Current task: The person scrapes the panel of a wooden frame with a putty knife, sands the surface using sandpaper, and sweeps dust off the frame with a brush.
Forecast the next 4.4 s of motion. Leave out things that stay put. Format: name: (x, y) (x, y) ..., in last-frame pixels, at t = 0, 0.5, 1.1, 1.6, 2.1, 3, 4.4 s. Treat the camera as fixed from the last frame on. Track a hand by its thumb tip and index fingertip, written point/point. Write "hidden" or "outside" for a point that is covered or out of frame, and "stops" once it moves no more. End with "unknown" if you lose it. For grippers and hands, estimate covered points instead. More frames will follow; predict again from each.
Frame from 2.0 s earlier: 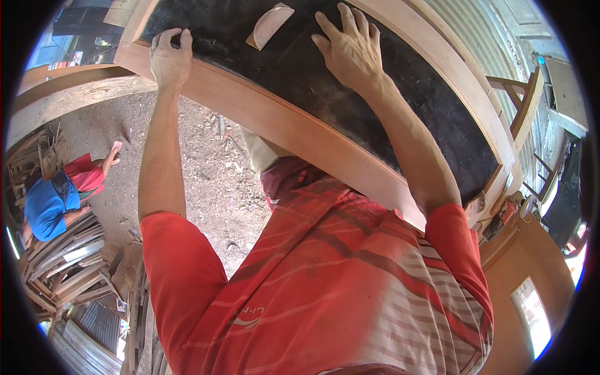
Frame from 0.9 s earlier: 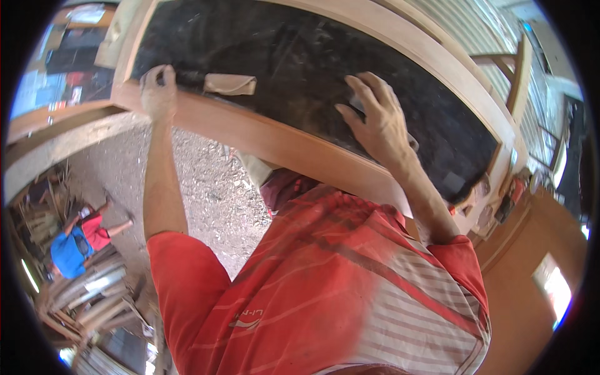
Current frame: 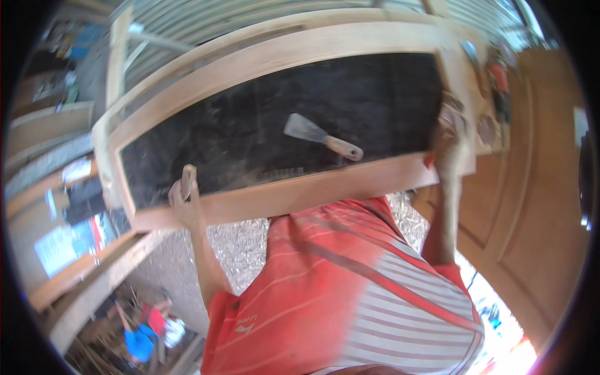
folded piece of sandpaper: (188, 180) (185, 181) (173, 178) (100, 171) (102, 156) (98, 165) (98, 165)
putty knife with wooden handle: (323, 137) (323, 137) (323, 137) (323, 137) (323, 137) (325, 137) (119, 187)
paintbrush with red-tipped handle: (444, 127) (445, 120) (395, 73) (173, 117) (190, 101) (407, 76) (164, 156)
left hand: (194, 183)/(181, 179) (192, 182)/(181, 180) (175, 185)/(168, 181) (102, 168)/(100, 172) (106, 155)/(99, 156) (336, 156)/(339, 135) (123, 187)/(122, 189)
right hand: (436, 133)/(438, 109) (450, 131)/(440, 116) (383, 64)/(392, 57) (186, 117)/(187, 110) (202, 100)/(208, 100) (401, 68)/(407, 76) (182, 159)/(179, 149)

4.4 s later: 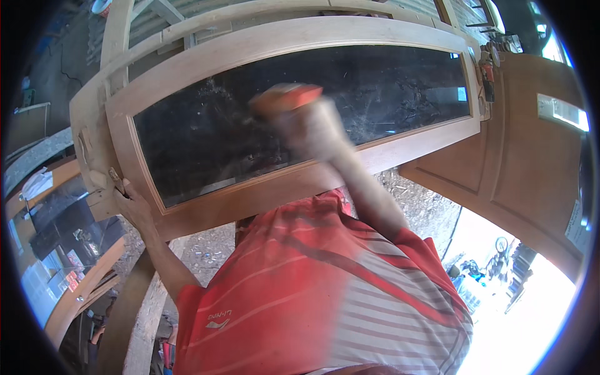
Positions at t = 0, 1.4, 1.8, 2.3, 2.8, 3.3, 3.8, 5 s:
putty knife with wooden handle: (116, 180) (110, 183) (110, 186) (120, 173) (127, 170) (128, 167) (129, 164) (122, 168)
paintbrush with red-tipped handle: (284, 99) (389, 73) (397, 88) (311, 137) (375, 124) (357, 126) (347, 99) (326, 142)
left hand: (124, 178)/(119, 182) (117, 177)/(113, 183) (116, 177)/(111, 183) (123, 172)/(118, 175) (131, 168)/(132, 178) (133, 167)/(133, 176) (129, 162)/(130, 168) (128, 166)/(128, 176)
right hand: (295, 110)/(291, 96) (399, 73)/(399, 69) (400, 97)/(398, 94) (313, 133)/(313, 124) (372, 117)/(376, 105) (355, 117)/(358, 106) (340, 100)/(337, 80) (322, 143)/(319, 127)

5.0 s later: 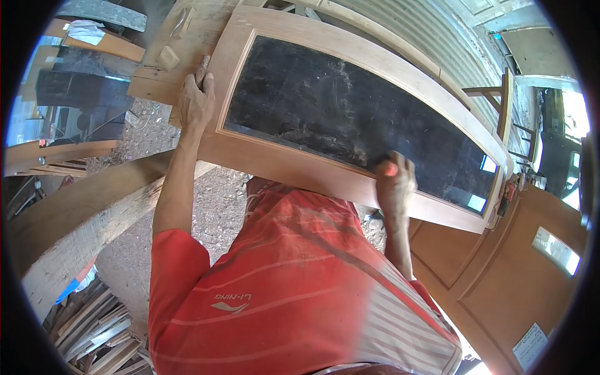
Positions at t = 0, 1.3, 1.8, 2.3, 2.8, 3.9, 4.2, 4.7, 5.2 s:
putty knife with wooden handle: (202, 72) (207, 78) (212, 76) (224, 64) (216, 69) (206, 73) (206, 74) (290, 101) (341, 142)
paintbrush with red-tipped handle: (387, 168) (341, 51) (248, 62) (272, 65) (291, 66) (338, 59) (308, 90) (404, 135) (405, 129)
left hand: (210, 74)/(198, 84) (214, 78)/(205, 85) (217, 78)/(210, 83) (227, 72)/(223, 72) (220, 72)/(215, 74) (213, 74)/(206, 83) (213, 76)/(206, 83) (287, 110)/(285, 83) (335, 148)/(347, 112)
right hand: (384, 167)/(389, 154) (317, 61)/(317, 68) (255, 65)/(263, 63) (267, 80)/(262, 76) (288, 61)/(291, 61) (323, 79)/(315, 72) (314, 89)/(311, 88) (388, 127)/(402, 121) (344, 150)/(344, 114)

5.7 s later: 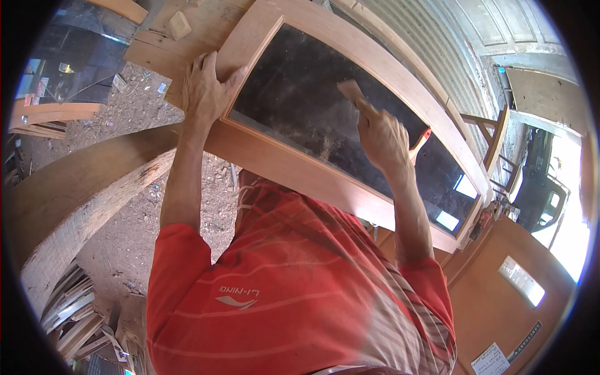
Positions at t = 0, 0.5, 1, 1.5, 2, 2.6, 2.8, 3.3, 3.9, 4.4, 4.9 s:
putty knife with wooden handle: (359, 101) (349, 99) (378, 125) (364, 118) (333, 155) (358, 143) (411, 132) (305, 143) (233, 212) (214, 223) (189, 181)
paintbrush with red-tipped handle: (415, 150) (415, 150) (415, 150) (415, 150) (415, 150) (415, 150) (415, 150) (415, 150) (428, 164) (391, 115) (241, 75)
left hand: (242, 69)/(212, 52) (245, 67)/(215, 50) (244, 66)/(215, 48) (243, 63)/(214, 48) (240, 64)/(213, 49) (234, 61)/(213, 50) (231, 61)/(211, 49) (293, 148)/(305, 148) (232, 210)/(236, 204) (219, 221)/(223, 219) (192, 186)/(196, 176)
right hand: (363, 117)/(361, 103) (355, 115)/(351, 101) (384, 132)/(377, 121) (379, 134)/(371, 125) (347, 170)/(332, 154) (372, 158)/(365, 141) (407, 152)/(411, 136) (342, 174)/(345, 168) (427, 157)/(424, 154) (373, 116)/(375, 103) (242, 84)/(241, 75)

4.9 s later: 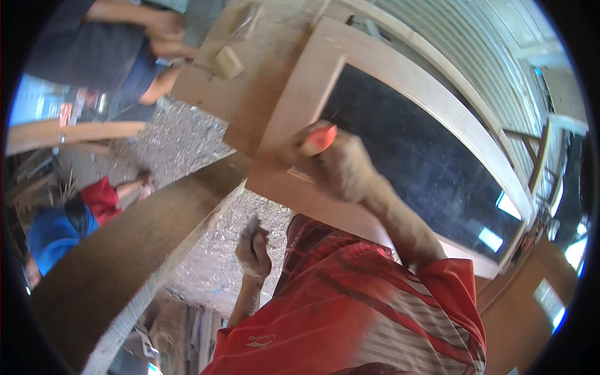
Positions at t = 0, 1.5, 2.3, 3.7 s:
putty knife with wooden handle: (253, 232) (288, 114) (288, 114) hidden
paintbrush with red-tipped handle: (307, 145) (477, 258) (515, 264) (525, 227)
left hand: (255, 232)/(257, 220) (287, 122)/(259, 102) (364, 170)/(351, 156) (344, 221)/(316, 206)
right hand: (304, 143)/(303, 134) (484, 263)/(483, 259) (513, 259)/(512, 257) (524, 225)/(526, 220)

